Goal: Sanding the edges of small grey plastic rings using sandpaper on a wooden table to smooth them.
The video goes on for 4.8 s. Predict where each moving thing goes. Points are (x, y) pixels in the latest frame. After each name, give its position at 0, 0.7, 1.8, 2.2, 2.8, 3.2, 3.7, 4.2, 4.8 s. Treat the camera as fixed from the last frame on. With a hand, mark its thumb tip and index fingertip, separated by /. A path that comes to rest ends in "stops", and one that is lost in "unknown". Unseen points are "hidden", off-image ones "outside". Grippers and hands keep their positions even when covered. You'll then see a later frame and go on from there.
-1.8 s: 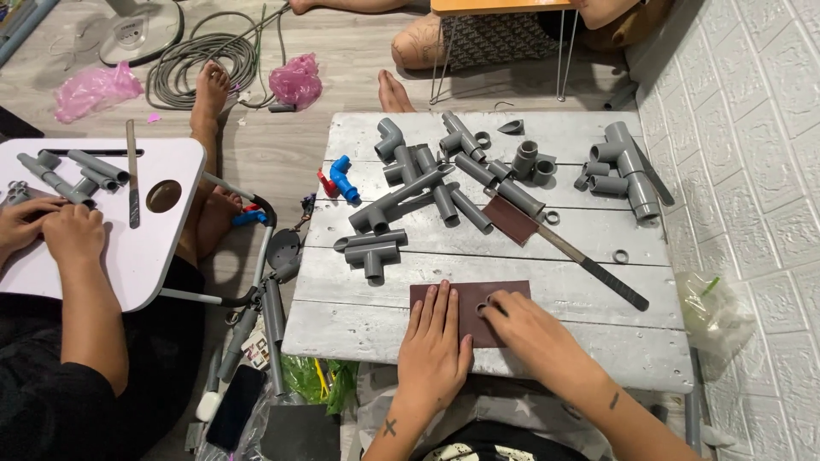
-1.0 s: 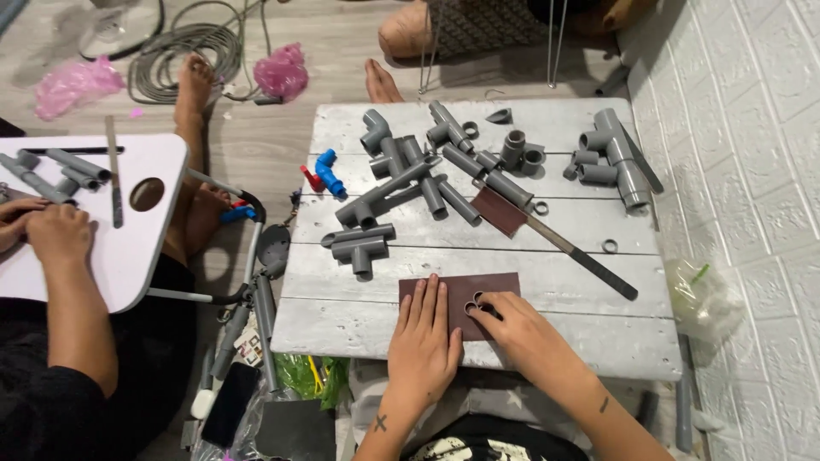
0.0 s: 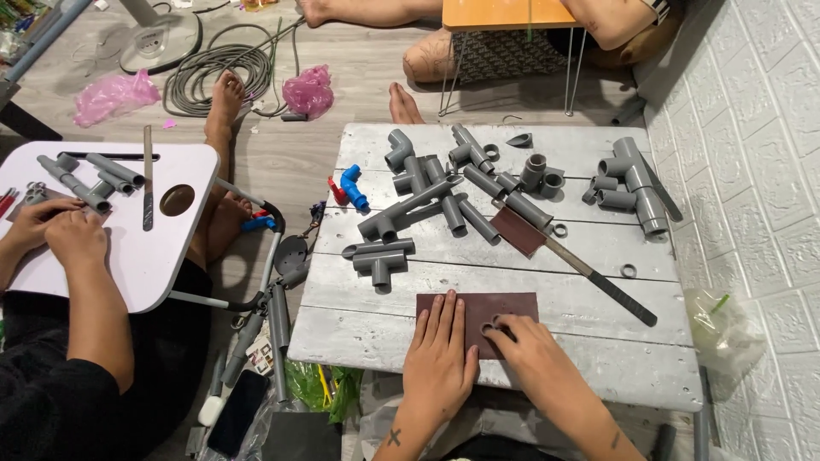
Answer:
cluster of joined grey plastic rings: (495, 328) (492, 325) (516, 327) (504, 339) (514, 340) (497, 337) (525, 331) (500, 321) (511, 347)
left hand: (475, 350)/(459, 301) (475, 350)/(459, 302) (479, 351)/(461, 304) (480, 354)/(462, 304) (483, 362)/(462, 305) (483, 363)/(463, 304) (484, 365)/(464, 307) (480, 363)/(459, 304) (482, 375)/(481, 354)
right hand: (505, 358)/(488, 331) (499, 351)/(484, 327) (534, 356)/(506, 324) (520, 369)/(493, 338) (523, 367)/(501, 339) (509, 371)/(487, 337) (536, 371)/(511, 328) (515, 342)/(515, 316) (527, 368)/(519, 341)

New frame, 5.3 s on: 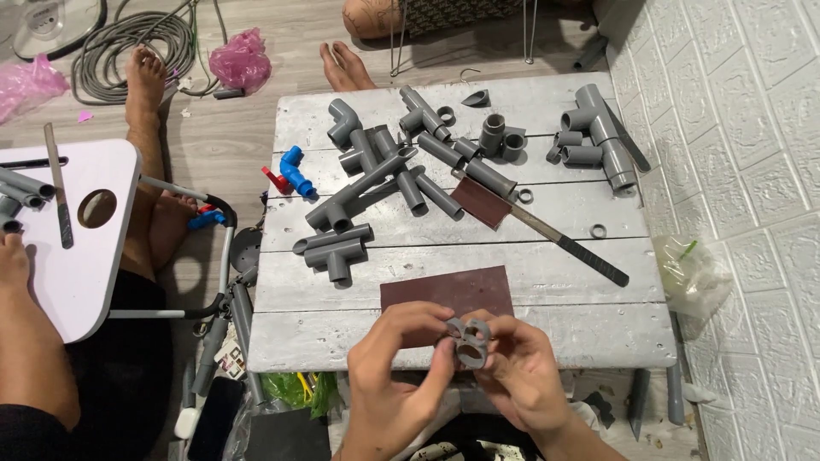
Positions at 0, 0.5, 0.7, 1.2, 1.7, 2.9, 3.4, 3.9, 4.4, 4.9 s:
cluster of joined grey plastic rings: (469, 342) (459, 343) (458, 343) (460, 332) (461, 313) (475, 299) (489, 312) (465, 324) (464, 301) (464, 304)
left hand: (451, 350)/(445, 327) (453, 351)/(454, 324) (445, 351)/(449, 319) (413, 335)/(410, 298) (437, 337)/(424, 295) (436, 339)/(426, 294) stops
right hand: (482, 363)/(480, 338) (476, 360)/(468, 336) (477, 359)/(469, 332) (476, 361)/(469, 336) (467, 324)/(448, 321) (484, 313)/(460, 301) (497, 330)/(478, 313) (469, 342)/(452, 328) (467, 314)/(454, 304) (469, 318)/(450, 307)

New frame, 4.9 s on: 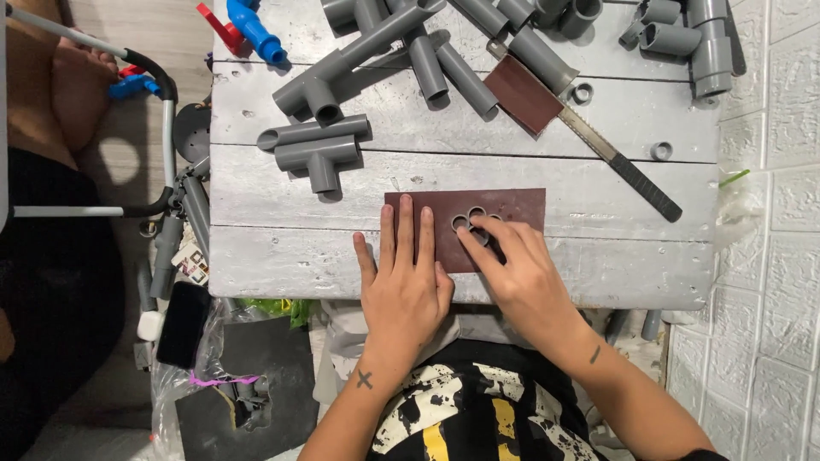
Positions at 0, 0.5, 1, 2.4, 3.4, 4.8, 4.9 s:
cluster of joined grey plastic rings: (474, 225) (497, 236) (499, 239) (472, 237) (509, 226) (523, 292) (527, 304)
left hand: (434, 262)/(427, 207) (435, 262)/(428, 208) (435, 261)/(430, 207) (433, 257)/(427, 203) (431, 254)/(427, 201) (345, 235)/(356, 260) (347, 246)/(362, 223)
right hand: (478, 243)/(455, 228) (454, 310)/(470, 221) (462, 345)/(471, 228) (449, 340)/(447, 231) (471, 324)/(481, 212) (550, 316)/(539, 241) (564, 334)/(543, 249)

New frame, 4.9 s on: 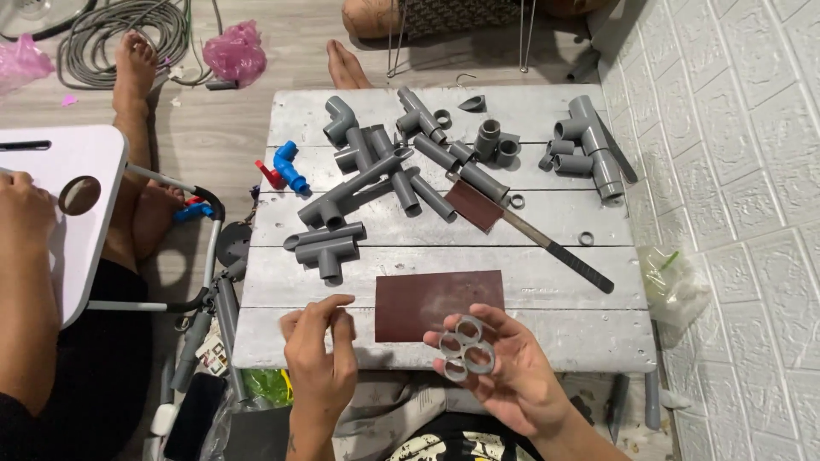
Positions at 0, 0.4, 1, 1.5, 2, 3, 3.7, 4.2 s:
cluster of joined grey plastic rings: (465, 347) (464, 372) (456, 339) (459, 333) (453, 332) (448, 324) (434, 335) (431, 344)
left hand: (343, 316)/(353, 298) (377, 356)/(384, 344) (446, 389)/(436, 350) (450, 368)/(433, 344) (444, 357)/(431, 343) (442, 333)/(428, 300) (424, 338)/(422, 315) (415, 331)/(428, 313)
right hand: (490, 366)/(474, 308) (491, 388)/(475, 335) (479, 365)/(475, 313) (478, 349)/(468, 297) (472, 348)/(467, 305) (458, 345)/(467, 321) (470, 237)/(485, 219) (488, 225)/(486, 212)

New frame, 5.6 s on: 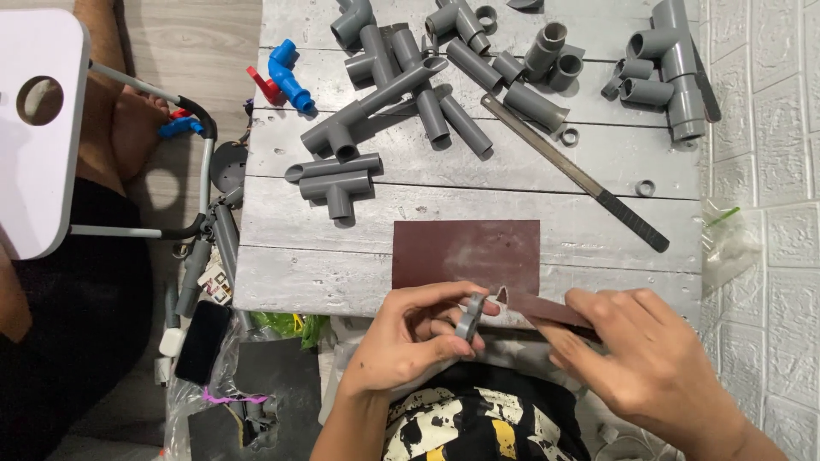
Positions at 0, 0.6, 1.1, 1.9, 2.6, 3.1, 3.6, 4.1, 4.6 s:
cluster of joined grey plastic rings: (470, 318) (460, 316) (463, 311) (463, 299) (457, 291) (457, 300) (449, 300) (438, 299) (439, 299)
small folded brown sandpaper piece: (545, 311) (539, 306) (531, 313) (507, 292) (504, 283) (521, 288) (525, 281) (538, 289) (525, 305)
left hand: (469, 354)/(482, 291) (454, 343)/(468, 279) (463, 345)/(471, 276) (470, 331)/(470, 264) (468, 314)/(458, 256) (456, 330)/(452, 265) (437, 324)/(449, 263) (415, 319)/(431, 252) (407, 289)/(453, 279)
right hand: (550, 345)/(545, 323) (532, 355)/(498, 300) (499, 323)/(476, 293) (489, 320)/(469, 282) (487, 316)/(466, 272) (494, 309)/(480, 272) (512, 317)/(504, 288) (529, 315)/(536, 297) (518, 336)/(530, 322)

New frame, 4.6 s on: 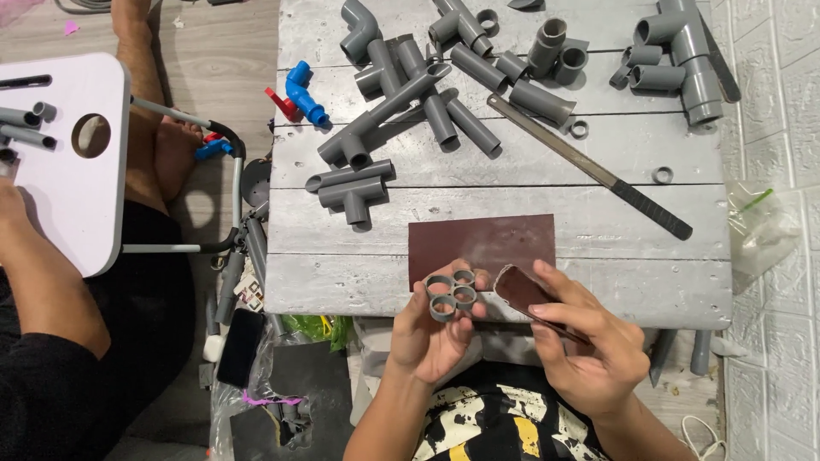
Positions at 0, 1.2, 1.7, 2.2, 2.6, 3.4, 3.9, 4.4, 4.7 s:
cluster of joined grey plastic rings: (451, 293) (473, 289) (472, 293) (473, 292) (482, 303) (462, 309) (451, 314) (446, 296) (460, 291)
small folded brown sandpaper piece: (527, 295) (545, 228) (500, 276) (484, 284) (484, 276) (471, 275) (463, 282) (463, 284) (477, 271)
left hand: (420, 284)/(465, 274) (458, 299)/(469, 260) (490, 322)/(464, 287) (493, 320)/(470, 286) (498, 332)/(478, 299) (469, 332)/(458, 295) (444, 330)/(444, 296) (437, 323)/(442, 284) (448, 302)/(456, 265)
right hand: (529, 327)/(541, 313) (553, 255)/(539, 213) (523, 335)/(505, 278) (501, 353)/(485, 293) (508, 353)/(485, 287) (487, 371)/(467, 284) (492, 401)/(464, 294) (459, 386)/(461, 296) (540, 312)/(504, 285)

